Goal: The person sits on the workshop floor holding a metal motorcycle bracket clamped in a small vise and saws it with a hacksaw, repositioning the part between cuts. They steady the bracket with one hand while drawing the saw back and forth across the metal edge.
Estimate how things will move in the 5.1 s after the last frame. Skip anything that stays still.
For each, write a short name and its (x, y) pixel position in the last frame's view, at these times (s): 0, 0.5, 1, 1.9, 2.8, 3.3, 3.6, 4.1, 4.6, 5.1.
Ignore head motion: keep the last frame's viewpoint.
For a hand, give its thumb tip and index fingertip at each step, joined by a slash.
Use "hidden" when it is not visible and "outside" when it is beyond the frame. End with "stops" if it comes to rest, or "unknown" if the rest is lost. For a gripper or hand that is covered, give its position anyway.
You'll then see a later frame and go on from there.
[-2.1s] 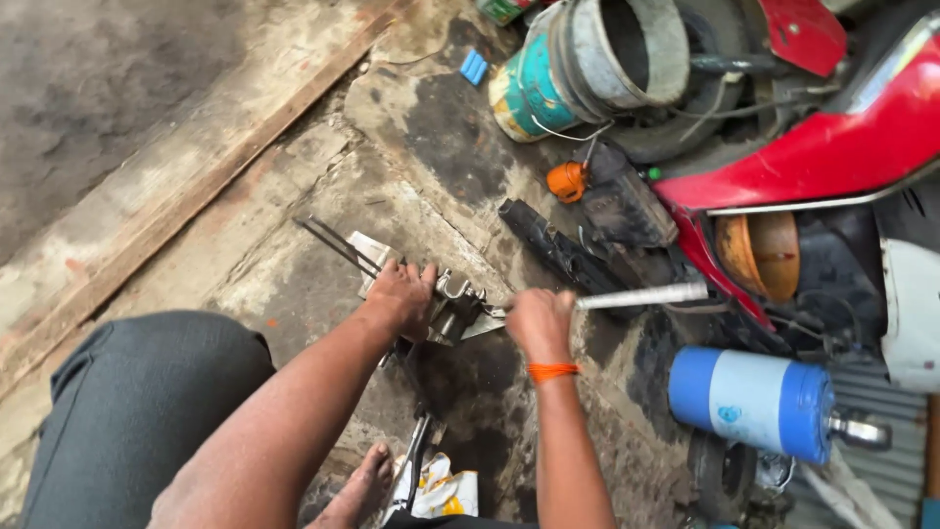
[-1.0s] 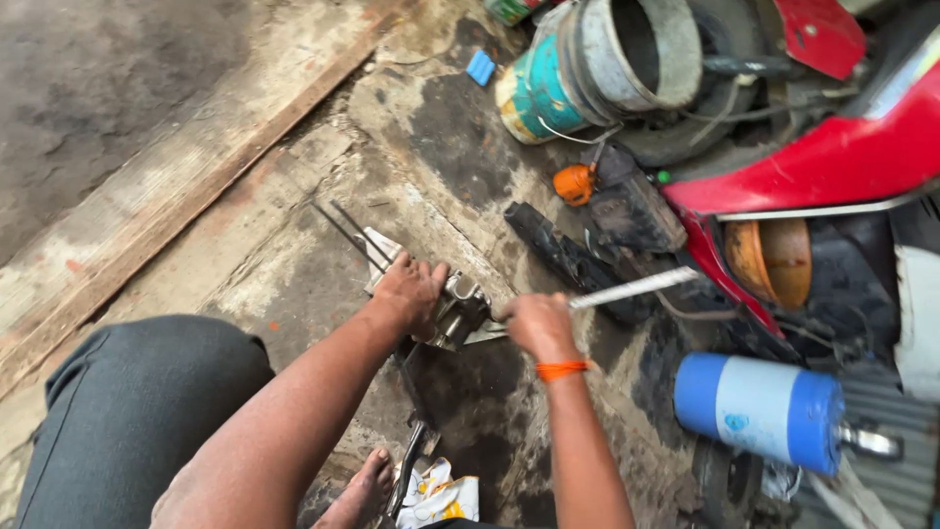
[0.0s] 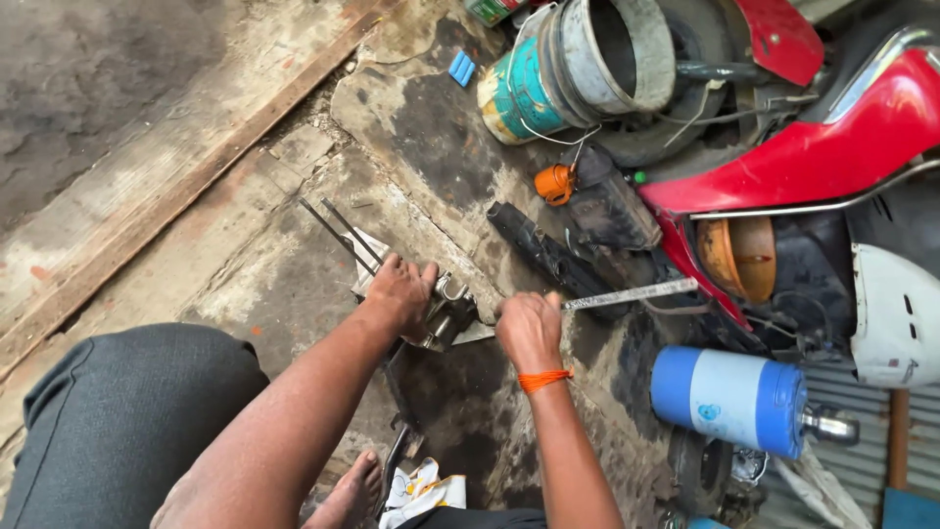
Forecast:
hacksaw blade with green end: (592, 301) (602, 327) (597, 311) (586, 350) (645, 338) (608, 288) (603, 280) (602, 275) (592, 279) (596, 286)
right hand: (510, 313)/(503, 317) (531, 325)/(510, 318) (520, 318)/(500, 315) (515, 333)/(502, 324) (615, 328)/(609, 322) (528, 306)/(530, 301) stops

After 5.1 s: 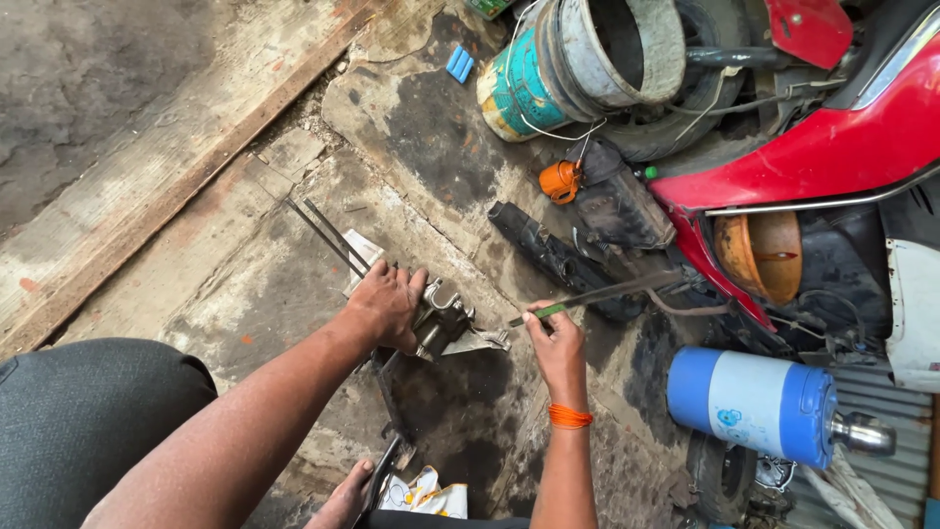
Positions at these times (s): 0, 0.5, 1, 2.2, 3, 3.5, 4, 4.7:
left hand: (409, 349)/(416, 265) (417, 353)/(418, 264) (408, 344)/(417, 263) (426, 355)/(417, 264) stops
right hand: (527, 315)/(530, 309) (532, 315)/(533, 308) (504, 321)/(507, 316) (505, 321)/(509, 316) (519, 322)/(523, 315) (501, 317)/(506, 311) (521, 324)/(524, 318) (521, 320)/(525, 315)

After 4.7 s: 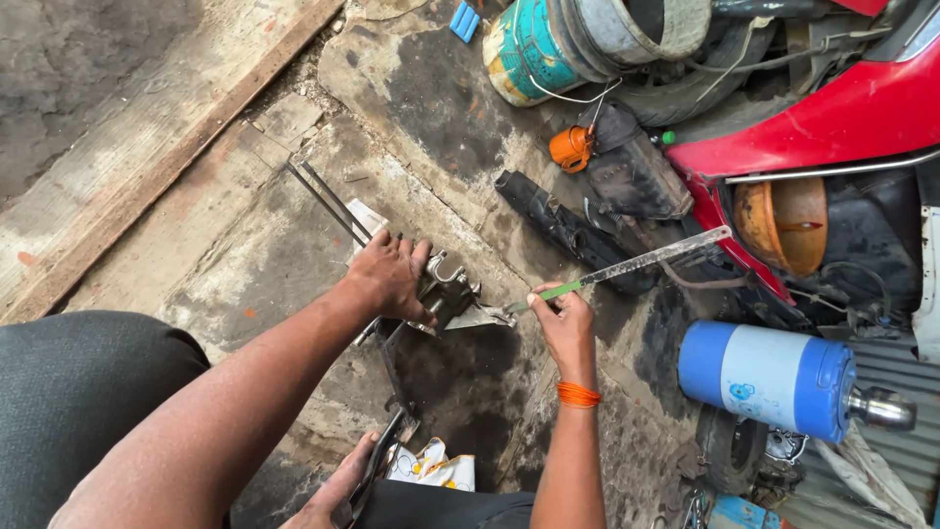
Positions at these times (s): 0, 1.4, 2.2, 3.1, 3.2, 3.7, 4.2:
hacksaw blade with green end: (617, 270) (605, 286) (627, 307) (609, 324) (606, 328) (613, 309) (454, 323)
right hand: (531, 297)/(535, 292) (530, 304)/(530, 297) (539, 302)/(533, 294) (531, 311)/(527, 303) (538, 304)/(534, 296) (517, 313)/(515, 318) (432, 375)/(448, 364)

